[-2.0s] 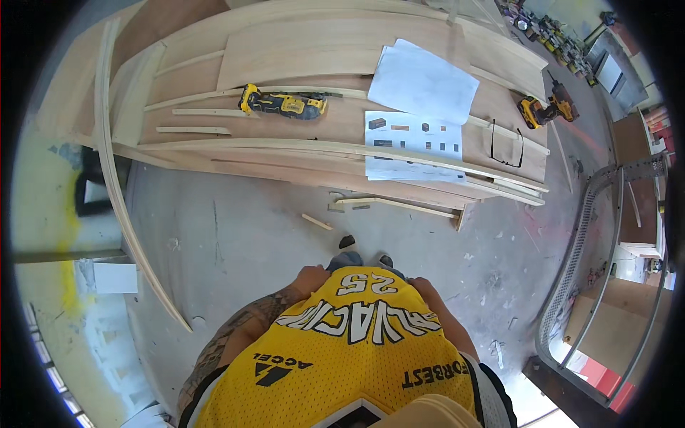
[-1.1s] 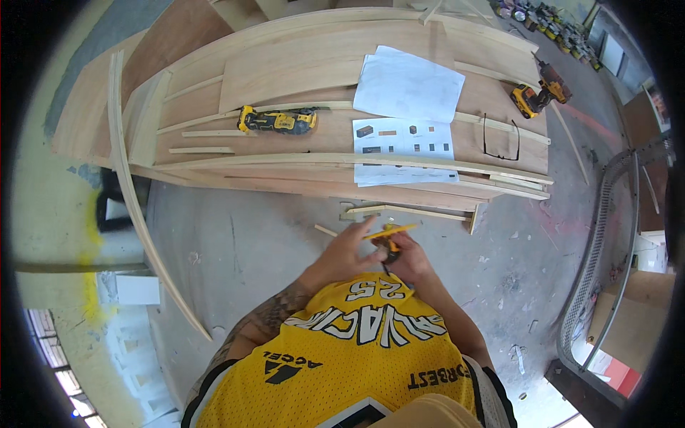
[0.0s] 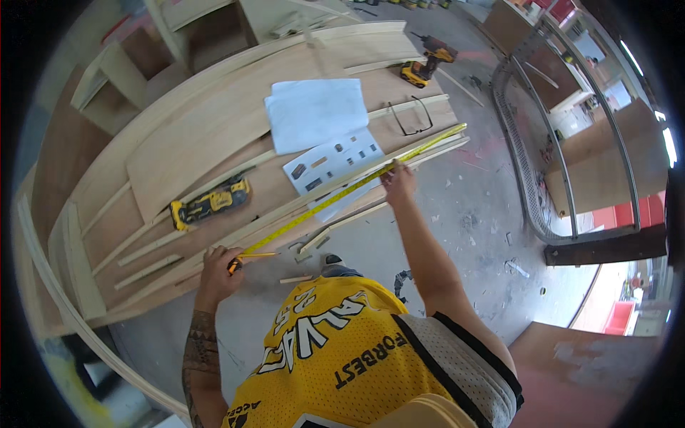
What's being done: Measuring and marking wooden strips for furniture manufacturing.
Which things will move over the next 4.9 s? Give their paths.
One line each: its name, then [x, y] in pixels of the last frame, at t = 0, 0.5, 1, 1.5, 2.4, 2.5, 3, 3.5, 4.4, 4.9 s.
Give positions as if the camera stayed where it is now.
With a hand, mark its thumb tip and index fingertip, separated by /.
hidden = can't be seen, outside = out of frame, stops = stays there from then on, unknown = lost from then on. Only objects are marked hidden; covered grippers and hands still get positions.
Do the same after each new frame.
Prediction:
yellow and black tape measure: [233, 265] [255, 231] [246, 239] [235, 238] [206, 252] [206, 252] [203, 252] [219, 248] [221, 251] [223, 253]
yellow pencil: [257, 255] [280, 224] [271, 227] [260, 231] [229, 243] [229, 245] [226, 248] [241, 245] stops
long pale wooden strip: [311, 198] [311, 198] [311, 198] [311, 198] [311, 198] [311, 198] [311, 198] [305, 212] [301, 218] [297, 208]
left hand: [238, 274]/[239, 254] [261, 239]/[262, 221] [251, 242]/[251, 226] [239, 245]/[242, 230] [211, 258]/[213, 243] [211, 260]/[213, 244] [209, 263]/[212, 247] [223, 262]/[228, 245] [229, 256]/[228, 249] [232, 253]/[231, 246]
right hand: [397, 159]/[395, 161] [390, 156]/[388, 160] [396, 157]/[395, 159] [366, 161]/[379, 150] [322, 185]/[323, 183] [333, 183]/[330, 175] [363, 181]/[353, 174] [383, 179]/[376, 170] [386, 181]/[378, 167] [384, 204]/[392, 186]

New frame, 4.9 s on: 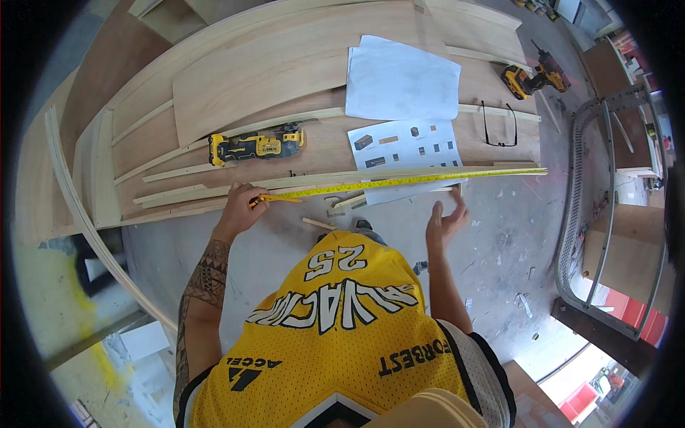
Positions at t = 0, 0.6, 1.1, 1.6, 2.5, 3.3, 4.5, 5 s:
yellow and black tape measure: [256, 201] [283, 244] [290, 255] [299, 265] hidden hidden [220, 218] [268, 180]
yellow pencil: [281, 198] [305, 243] [308, 258] [318, 265] hidden [348, 246] [240, 212] [289, 178]
left hand: [266, 204]/[266, 195] [293, 248]/[294, 241] [296, 263]/[298, 257] [309, 270]/[310, 265] [340, 265]/[331, 268] [341, 260]/[336, 255] [228, 214]/[229, 211] [276, 181]/[275, 178]
right hand: [439, 206]/[455, 191] [428, 225]/[413, 217] [419, 246]/[411, 241] [404, 255]/[396, 252] [428, 237]/[431, 235] [396, 226]/[392, 227] [500, 189]/[498, 187] [459, 158]/[456, 160]

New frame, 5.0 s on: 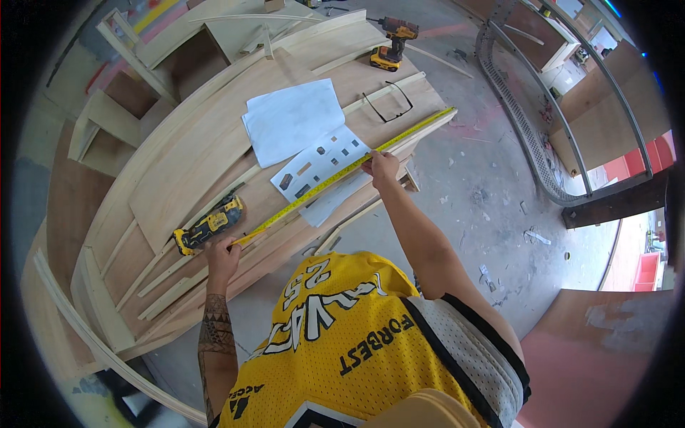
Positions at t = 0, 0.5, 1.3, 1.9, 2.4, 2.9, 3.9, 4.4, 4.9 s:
yellow and black tape measure: [230, 247] [214, 258] [213, 258] [213, 263] [215, 263] [217, 261] [189, 281] stops
yellow pencil: [246, 240] [232, 251] [235, 247] [236, 252] [236, 251] [241, 247] [213, 269] stops
left hand: [238, 246]/[236, 245] [221, 256]/[220, 255] [225, 255]/[223, 254] [224, 262]/[224, 257] [228, 259]/[227, 255] [226, 256]/[225, 252] [202, 279]/[204, 275] stops
right hand: [372, 150]/[371, 153] [375, 151]/[374, 154] [381, 146]/[381, 151] [385, 147]/[382, 152] [364, 161]/[376, 158] [272, 233]/[265, 223] [275, 232]/[268, 227] [276, 232]/[269, 223] [234, 261]/[232, 253]

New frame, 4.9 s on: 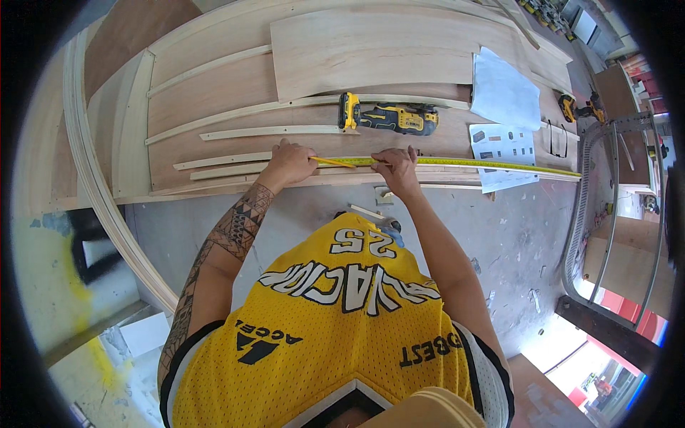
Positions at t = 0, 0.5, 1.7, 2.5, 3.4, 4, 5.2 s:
yellow and black tape measure: [305, 160] [307, 160] hidden [308, 184] [308, 184] [308, 184] [302, 168]
yellow pencil: [333, 163] [332, 162] [343, 158] [331, 150] [327, 149] [321, 147] [309, 180]
left hand: [313, 162]/[313, 159] [316, 165]/[318, 153] [335, 159]/[347, 151] [354, 154]/[351, 156] [352, 154]/[350, 156] [348, 151]/[347, 155] [324, 183]/[321, 161]

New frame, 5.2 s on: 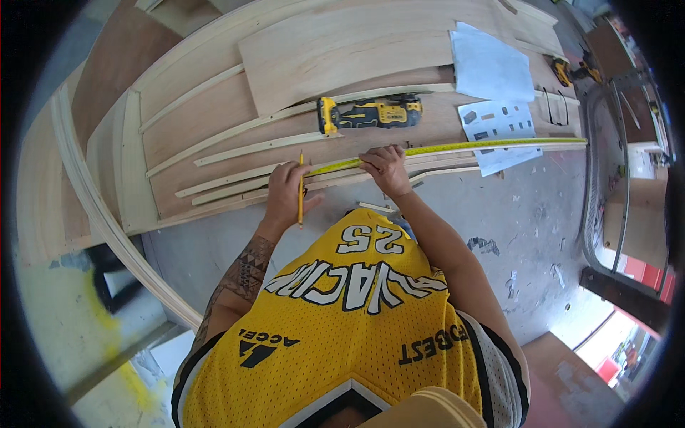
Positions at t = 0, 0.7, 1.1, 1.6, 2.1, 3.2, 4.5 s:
yellow and black tape measure: [291, 180] [289, 174] [302, 172] [279, 168] [283, 160] [282, 166] hidden
yellow pencil: [301, 189] [284, 176] [305, 182] [306, 172] [307, 167] [311, 167] [311, 161]
left hand: [316, 190]/[309, 169] [296, 182]/[299, 166] [310, 175]/[315, 161] [318, 163]/[319, 153] [326, 163]/[323, 160] [329, 164]/[325, 164] [327, 158]/[323, 159]
right hand: [364, 167]/[362, 158] [362, 166]/[362, 157] [363, 166]/[362, 157] [366, 166]/[364, 156] [366, 165]/[365, 156] [366, 166]/[365, 157] [384, 188]/[378, 183]

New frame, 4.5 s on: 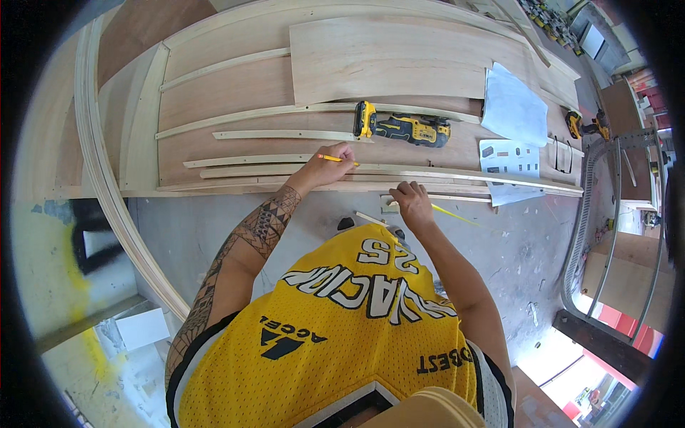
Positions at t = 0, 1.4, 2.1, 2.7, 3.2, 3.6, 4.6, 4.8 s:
yellow and black tape measure: hidden [433, 262] [405, 282] [329, 252] [254, 111] [266, 102] [280, 126] [280, 126]
yellow pencil: [336, 159] [424, 255] [425, 305] [327, 251] [251, 111] [271, 97] [306, 110] [306, 110]
long pale wooden strip: [417, 171] [417, 171] [417, 171] [417, 171] [420, 172] [406, 172] [448, 280] [439, 269]
yellow and black oscillating multi-tool: [402, 126] [402, 126] [402, 126] [402, 126] [402, 126] [402, 126] [418, 118] [453, 115]
left hand: [353, 160]/[348, 160] [426, 263]/[442, 244] [398, 280]/[412, 265] [322, 244]/[330, 234] [265, 121]/[260, 99] [277, 109]/[272, 81] [401, 119]/[424, 104] [428, 127]/[446, 101]
right hand: [398, 201]/[393, 194] [531, 284]/[536, 265] [455, 293]/[456, 281] [408, 257]/[409, 248] [400, 177]/[404, 164] [398, 178]/[399, 168] [427, 275]/[429, 261] [431, 271]/[436, 258]

